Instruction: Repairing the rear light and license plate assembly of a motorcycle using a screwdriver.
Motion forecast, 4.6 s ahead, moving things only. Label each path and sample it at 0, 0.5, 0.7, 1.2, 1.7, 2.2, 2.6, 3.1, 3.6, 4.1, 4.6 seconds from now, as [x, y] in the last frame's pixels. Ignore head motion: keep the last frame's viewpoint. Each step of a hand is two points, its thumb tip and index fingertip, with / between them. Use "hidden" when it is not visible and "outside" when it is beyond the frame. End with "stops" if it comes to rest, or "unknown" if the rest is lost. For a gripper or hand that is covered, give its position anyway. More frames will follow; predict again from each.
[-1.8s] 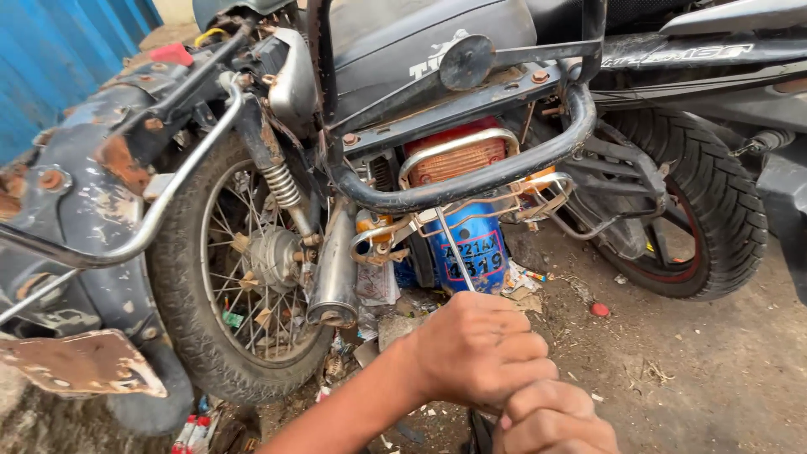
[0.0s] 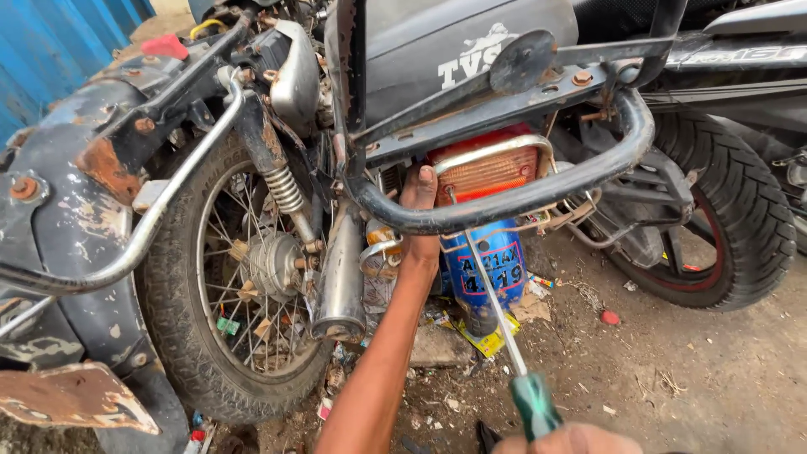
green-handled screwdriver: hidden [542, 360] [562, 382] outside outside outside outside [652, 359] [608, 364] [602, 389] [639, 382]
black rubber mud flap: [487, 438] [487, 438] [487, 438] [487, 438] [487, 438] [487, 438] outside [551, 373] [491, 388] [485, 394] [465, 416]
left hand: [424, 170]/[442, 165] [423, 180]/[428, 160] [421, 177]/[430, 158] [422, 171]/[430, 160] [461, 259]/[432, 220] [478, 380]/[476, 376] outside/[481, 442] [547, 381]/[551, 373] [481, 374]/[481, 370] [474, 384]/[469, 378] [426, 385]/[422, 391]

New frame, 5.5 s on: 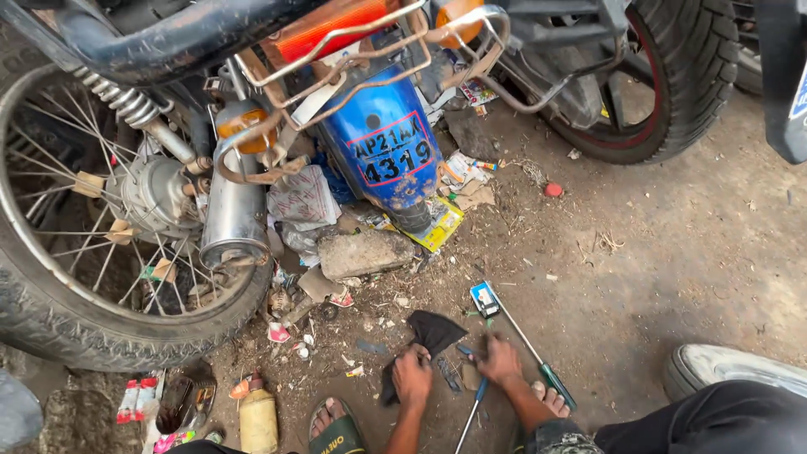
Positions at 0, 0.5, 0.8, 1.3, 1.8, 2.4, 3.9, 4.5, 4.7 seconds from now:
blue T-handle socket wrench: [475, 406] [475, 406] [475, 406] [475, 406] [475, 406] [475, 406] [475, 406] [486, 304] [517, 217]
left hand: [424, 356]/[423, 353] [431, 360]/[432, 359] [429, 360]/[429, 358] [429, 363]/[432, 360] [429, 367]/[431, 364] [412, 285]/[409, 274] [397, 177]/[394, 157] [393, 188]/[395, 169] [391, 191]/[393, 171]
right hand: [470, 354]/[486, 333] [487, 351]/[491, 345] [496, 341]/[494, 339] [478, 352]/[476, 346] [480, 355]/[483, 352] [418, 278]/[416, 272] [433, 288]/[422, 280] [507, 258]/[505, 265] [556, 171]/[551, 174]

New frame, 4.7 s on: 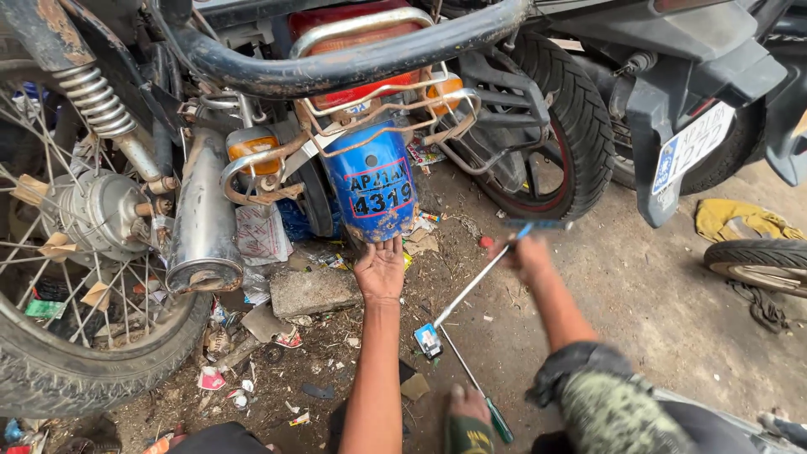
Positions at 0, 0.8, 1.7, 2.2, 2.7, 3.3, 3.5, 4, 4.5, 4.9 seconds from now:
blue T-handle socket wrench: [485, 271] [435, 199] [424, 189] [422, 186] [435, 183] [432, 178] [435, 180] [437, 186] stops
left hand: [368, 241]/[369, 222] [375, 239]/[369, 223] [380, 241]/[369, 226] [383, 243]/[370, 228] [375, 243]/[366, 232] [375, 247]/[367, 238] [382, 245]/[372, 231] stops
right hand: [514, 232]/[509, 234] [454, 170]/[452, 174] [427, 174]/[421, 177] [424, 168]/[425, 173] [435, 163]/[441, 167] [436, 159]/[436, 156] [435, 160]/[435, 160] [449, 163]/[433, 166] stops

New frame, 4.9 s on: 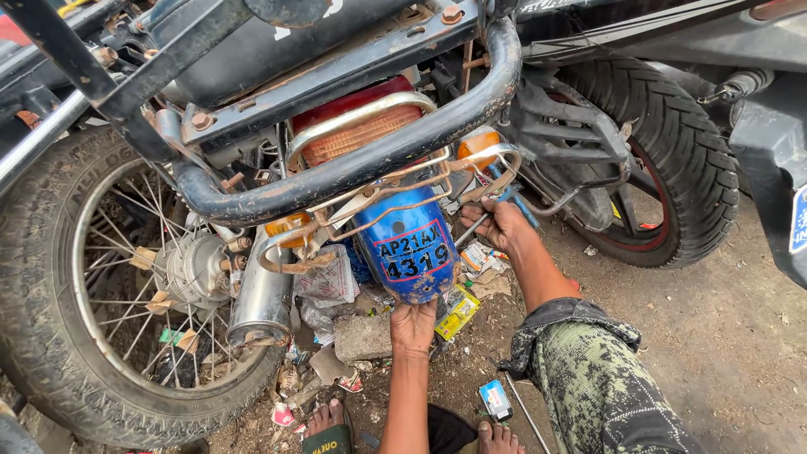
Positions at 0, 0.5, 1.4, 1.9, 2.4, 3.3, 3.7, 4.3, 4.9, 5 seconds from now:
blue T-handle socket wrench: [477, 224] [479, 224] [468, 223] stops
left hand: [412, 293]/[407, 274] [407, 299]/[404, 280] [391, 301]/[403, 289] [384, 298]/[398, 292] [393, 301]/[402, 293] [395, 304]/[401, 291] stops

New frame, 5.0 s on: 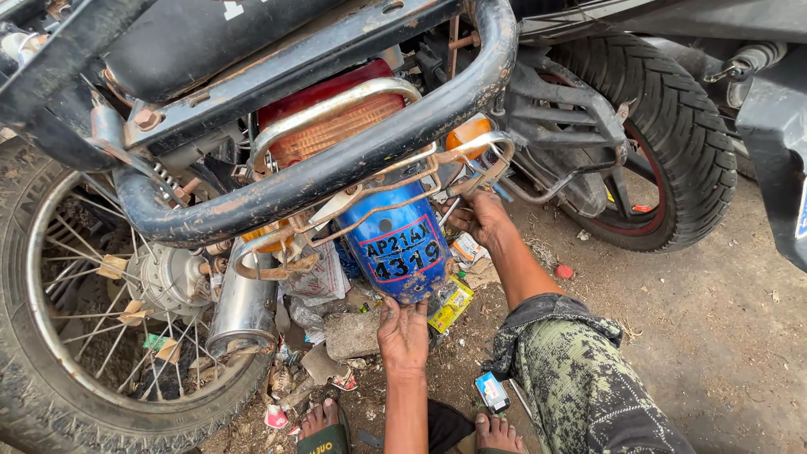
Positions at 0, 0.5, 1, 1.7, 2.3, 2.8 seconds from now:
blue T-handle socket wrench: [453, 207] [454, 210] [450, 202] [449, 199] [450, 196] [451, 190]

